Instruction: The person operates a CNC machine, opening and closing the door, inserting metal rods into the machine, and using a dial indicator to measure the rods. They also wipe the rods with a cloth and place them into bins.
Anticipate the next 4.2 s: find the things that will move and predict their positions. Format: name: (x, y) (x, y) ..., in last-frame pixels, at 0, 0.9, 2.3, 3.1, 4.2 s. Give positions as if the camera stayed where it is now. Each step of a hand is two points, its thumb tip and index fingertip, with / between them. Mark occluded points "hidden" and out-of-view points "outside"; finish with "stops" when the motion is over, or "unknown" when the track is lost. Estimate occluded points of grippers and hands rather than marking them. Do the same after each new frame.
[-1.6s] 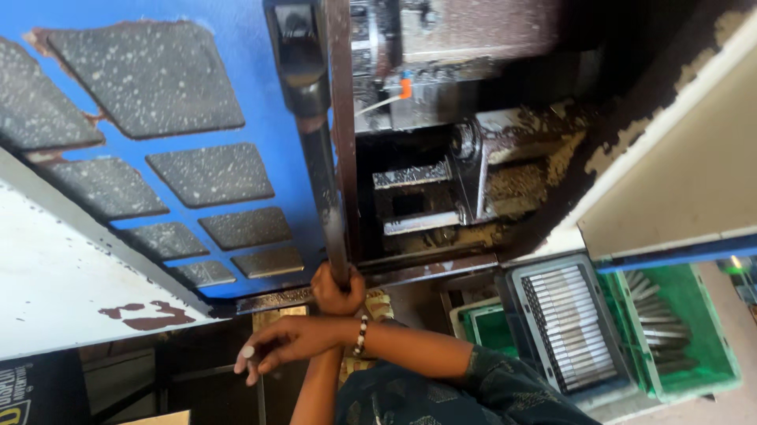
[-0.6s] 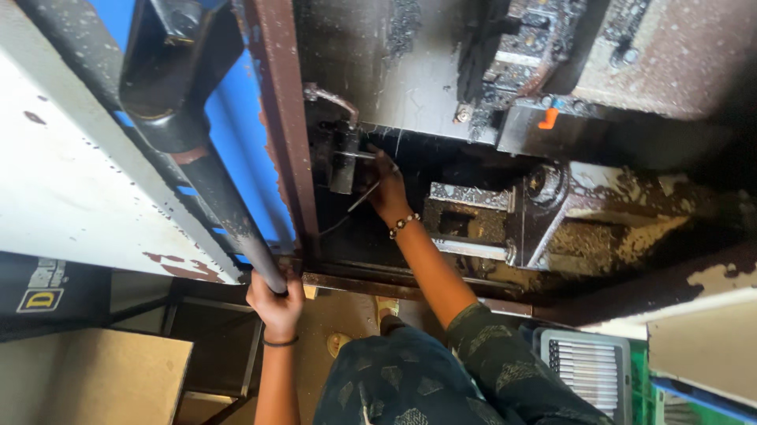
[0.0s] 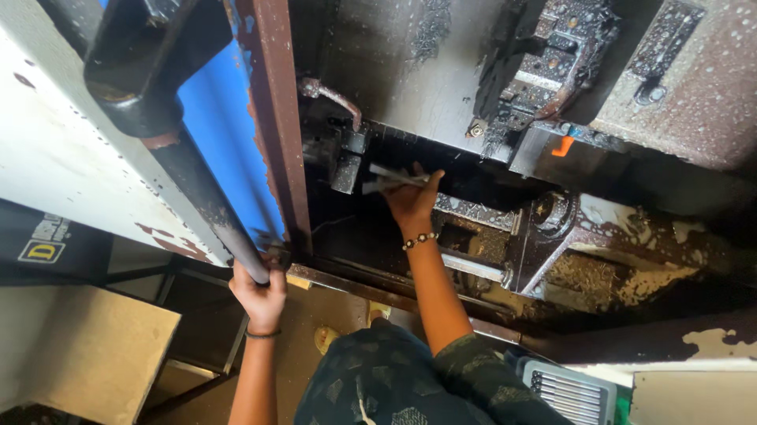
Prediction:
bright blue sliding machine door: (201, 159) (162, 181) (186, 184) (217, 119) (331, 174)
steel rod: (396, 176) (366, 165) (370, 163) (370, 146) hidden
steel rod: (386, 184) (367, 196) (377, 219) (453, 300) (560, 400)
left hand: (273, 262)/(268, 258) (259, 276)/(255, 274) (272, 285)/(269, 282) (285, 227)/(278, 221) (406, 268)/(396, 242)
right hand: (441, 173)/(415, 167) (386, 159)/(381, 168) (382, 193)/(393, 174) (464, 276)/(457, 266) (549, 385)/(553, 377)

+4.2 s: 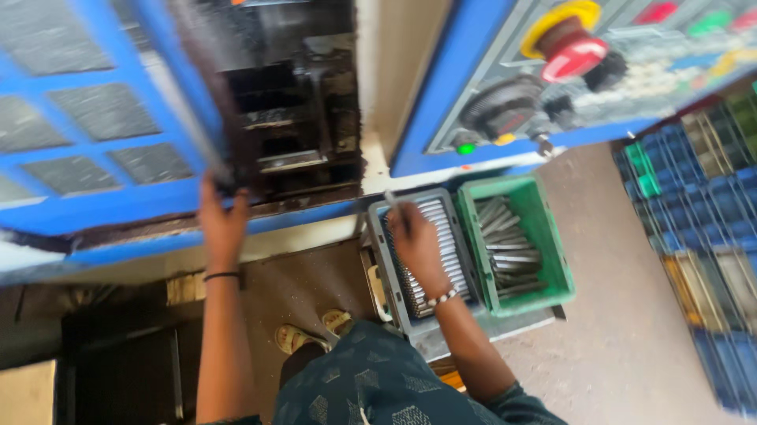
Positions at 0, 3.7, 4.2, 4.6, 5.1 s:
steel rod: (396, 213) outside outside outside outside
right hand: (393, 212)/(396, 206) outside outside outside outside

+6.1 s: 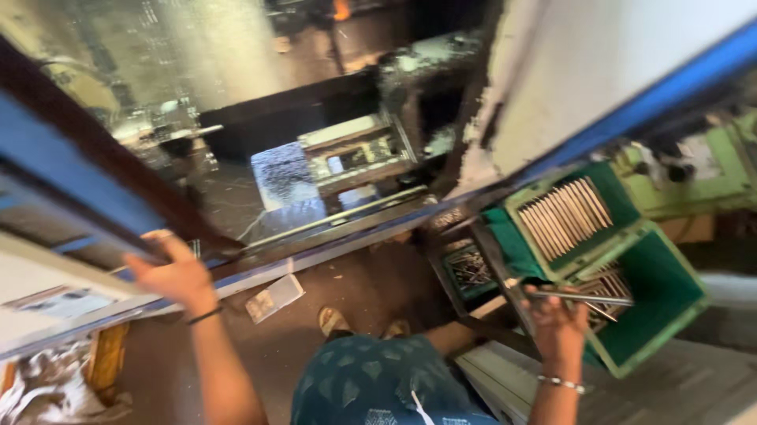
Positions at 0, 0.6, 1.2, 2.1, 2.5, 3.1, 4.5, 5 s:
dark blue sliding machine door: (77, 195) (36, 177) (68, 190) (73, 201) (66, 210) (54, 214) (74, 198) (133, 209)
steel rod: (580, 296) (297, 195) (268, 151) (232, 167) (254, 126) (222, 135) (199, 130) (199, 130)
steel rod: (201, 131) (201, 131) (201, 131) (201, 131) (251, 143) (232, 163) (364, 186) (578, 209)
left hand: (157, 231)/(150, 237) (211, 239)/(203, 242) (207, 264)/(199, 266) (205, 264)/(197, 266) (202, 261)/(195, 265) (201, 266)/(194, 268) (173, 238)/(156, 240) unknown
right hand: (550, 296)/(562, 285) (313, 209)/(307, 201) (292, 166)/(294, 161) (229, 130)/(217, 133) (299, 113)/(277, 126) (227, 123)/(231, 152) (366, 181)/(362, 189) (527, 197)/(561, 165)

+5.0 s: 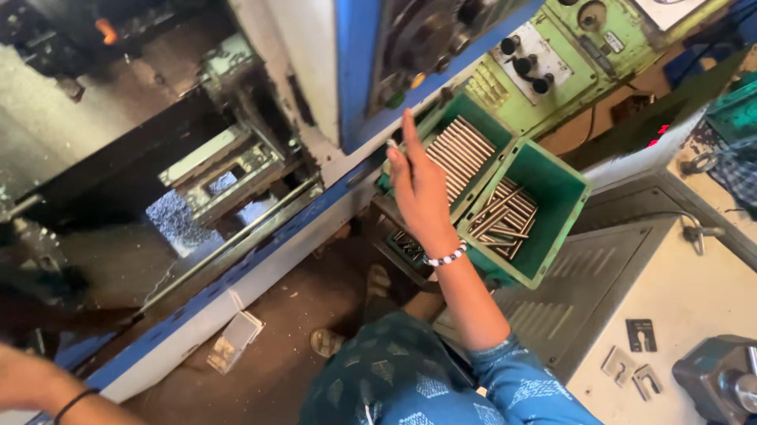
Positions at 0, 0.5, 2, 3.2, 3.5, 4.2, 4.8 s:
dark blue sliding machine door: outside (61, 304) hidden hidden hidden hidden hidden
steel rod: (394, 151) (371, 170) (473, 358) (562, 411) (565, 412) outside outside
light steel snap gauge: (619, 365) (619, 365) (619, 365) (604, 388) (614, 398) (587, 390) (568, 380)
right hand: (385, 154)/(403, 112) (363, 177)/(372, 127) (469, 354)/(465, 358) (562, 418)/(569, 413) (561, 416)/(569, 420) (553, 409)/outside (709, 408)/(739, 415)

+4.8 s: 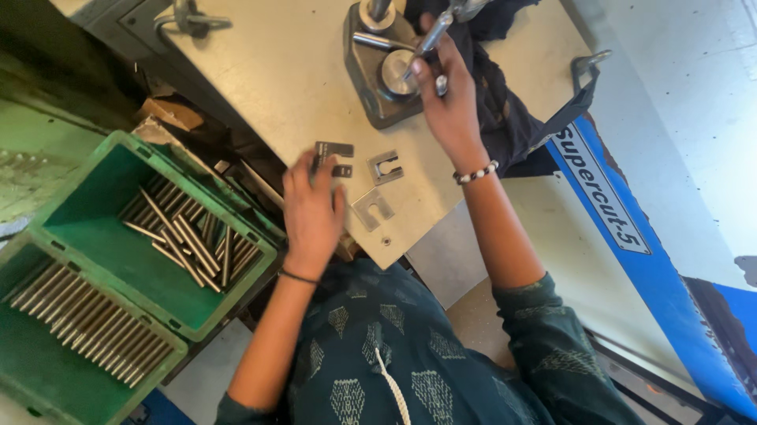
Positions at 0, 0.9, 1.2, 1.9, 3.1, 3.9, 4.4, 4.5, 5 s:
steel rod: (428, 44) (279, 168) (288, 197) (360, 210) (423, 196) (404, 200) (392, 214) (393, 211) (425, 232)
steel rod: (441, 86) (335, 195) (341, 198) (398, 229) (429, 236) (439, 237) (418, 252) (416, 249) (425, 266)
dark snap gauge: (332, 159) (260, 197) (279, 199) (358, 207) (334, 161) stops
small steel snap gauge: (386, 168) (386, 168) (386, 168) (386, 168) (385, 174) (384, 205) (387, 221) (389, 219) (418, 228)
left hand: (341, 190)/(333, 159) (257, 189)/(258, 178) (271, 179)/(287, 173) (355, 178)/(365, 185) (379, 181)/(377, 160) (388, 175)/(406, 187) (399, 191)/(399, 206) (397, 197)/(396, 209) (424, 198)/(417, 212)
right hand: (418, 63)/(428, 32) (300, 178)/(292, 190) (314, 197)/(313, 196) (368, 218)/(369, 222) (422, 204)/(416, 184) (414, 216)/(403, 206) (401, 230)/(394, 229) (398, 233)/(389, 233) (414, 242)/(412, 238)

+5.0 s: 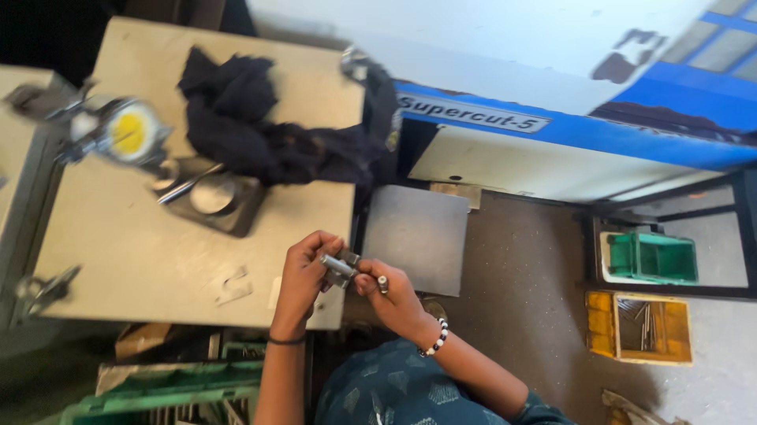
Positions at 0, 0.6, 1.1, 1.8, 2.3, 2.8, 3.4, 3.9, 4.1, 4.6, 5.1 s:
bright blue sliding machine door: (716, 53) (716, 53) (716, 53) (716, 53) (716, 53) (716, 53) (716, 53) (716, 53) (716, 53) (716, 53) outside
steel rod: (341, 268) (460, 293) (568, 251) (617, 300) (676, 326) (671, 316) (726, 269) (724, 243) (722, 247) hidden hidden
steel rod: (382, 284) (481, 299) (559, 297) (607, 330) (656, 345) (674, 328) (724, 279) (733, 251) (724, 251) (712, 268) (726, 140)
small steel snap gauge: (342, 267) (459, 285) (224, 242) hidden hidden hidden hidden hidden hidden hidden hidden
left hand: (336, 239)/(343, 252) (451, 251)/(444, 271) (213, 229)/(207, 228) (432, 287)/(429, 282) (615, 356)/(610, 355) (666, 336)/(651, 329) (670, 198)/(661, 194) (674, 200)/(664, 196) (689, 198)/(678, 194) (683, 156)/(679, 149) (726, 116)/(718, 99)
right hand: (357, 276)/(355, 273) (459, 302)/(459, 297) (561, 258)/(541, 249) (637, 292)/(611, 282) (685, 326)/(670, 307) (679, 319)/(668, 310) (737, 266)/(727, 264) (730, 234)/(725, 236) (724, 235)/(715, 239) (714, 260)/(700, 257) (722, 168)/(727, 143)

